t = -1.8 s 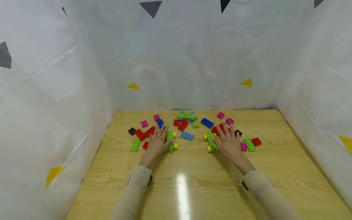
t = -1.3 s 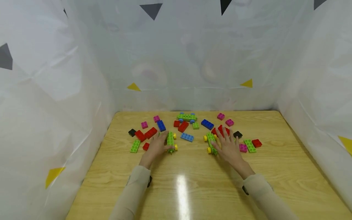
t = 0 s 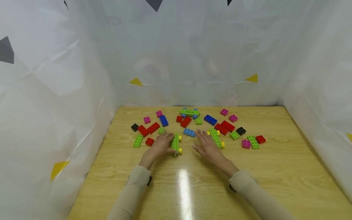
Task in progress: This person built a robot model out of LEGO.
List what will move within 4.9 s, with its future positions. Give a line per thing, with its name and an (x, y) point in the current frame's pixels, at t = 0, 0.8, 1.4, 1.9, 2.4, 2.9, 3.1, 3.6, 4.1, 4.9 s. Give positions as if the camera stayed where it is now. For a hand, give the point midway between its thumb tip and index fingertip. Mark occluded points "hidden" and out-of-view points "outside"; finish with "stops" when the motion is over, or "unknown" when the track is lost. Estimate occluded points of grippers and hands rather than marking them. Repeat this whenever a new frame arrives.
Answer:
green LEGO car base with yellow wheels: (175, 145) (181, 149) (183, 150) (184, 152) stops
left hand: (178, 144) (181, 148) (183, 149) stops
right hand: (196, 139) (189, 146) (188, 148) (189, 150) (188, 151) stops

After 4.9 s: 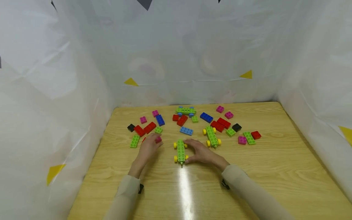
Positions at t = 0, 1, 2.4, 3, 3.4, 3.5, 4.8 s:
pink square LEGO brick: (158, 139) (160, 139) (179, 144) stops
left hand: (164, 140) (163, 138) (183, 145) stops

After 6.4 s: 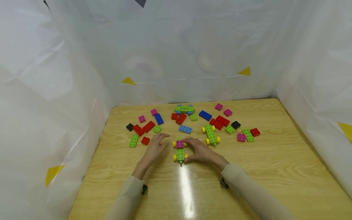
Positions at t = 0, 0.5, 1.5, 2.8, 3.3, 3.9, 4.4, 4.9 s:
green rectangular LEGO plate: (134, 141) (134, 141) (134, 140) (148, 141) (167, 144) (179, 148) stops
left hand: (170, 139) (134, 139) (137, 140) (151, 141) (171, 145) (183, 149) stops

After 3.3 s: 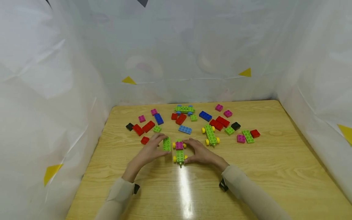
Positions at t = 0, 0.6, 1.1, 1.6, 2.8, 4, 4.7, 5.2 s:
green rectangular LEGO plate: (167, 144) (178, 148) stops
left hand: (171, 145) (183, 149) (184, 149) stops

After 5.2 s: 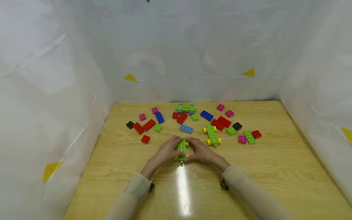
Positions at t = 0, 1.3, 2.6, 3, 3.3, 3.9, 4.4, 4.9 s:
red square LEGO brick: (145, 139) (145, 139) (147, 139) (151, 136) (163, 134) (178, 139) (180, 141) (180, 142)
left hand: (186, 147) (148, 137) (149, 139) (154, 137) (167, 135) (182, 139) (184, 142) (185, 143)

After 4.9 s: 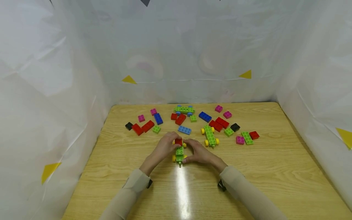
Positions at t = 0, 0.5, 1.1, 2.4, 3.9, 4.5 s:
green LEGO car base with yellow wheels: (179, 154) (180, 154) (180, 154) (179, 154) (179, 154) (172, 150)
green rectangular LEGO plate: (179, 149) (180, 148) (180, 149) (179, 149) (179, 148) (172, 144)
red square LEGO brick: (178, 142) (178, 142) (179, 143) (179, 142) (179, 142) (172, 137)
left hand: (183, 143) (183, 144) (183, 144) (183, 144) (183, 144) (176, 140)
right hand: (184, 150) (184, 150) (184, 150) (183, 150) (183, 150) (191, 142)

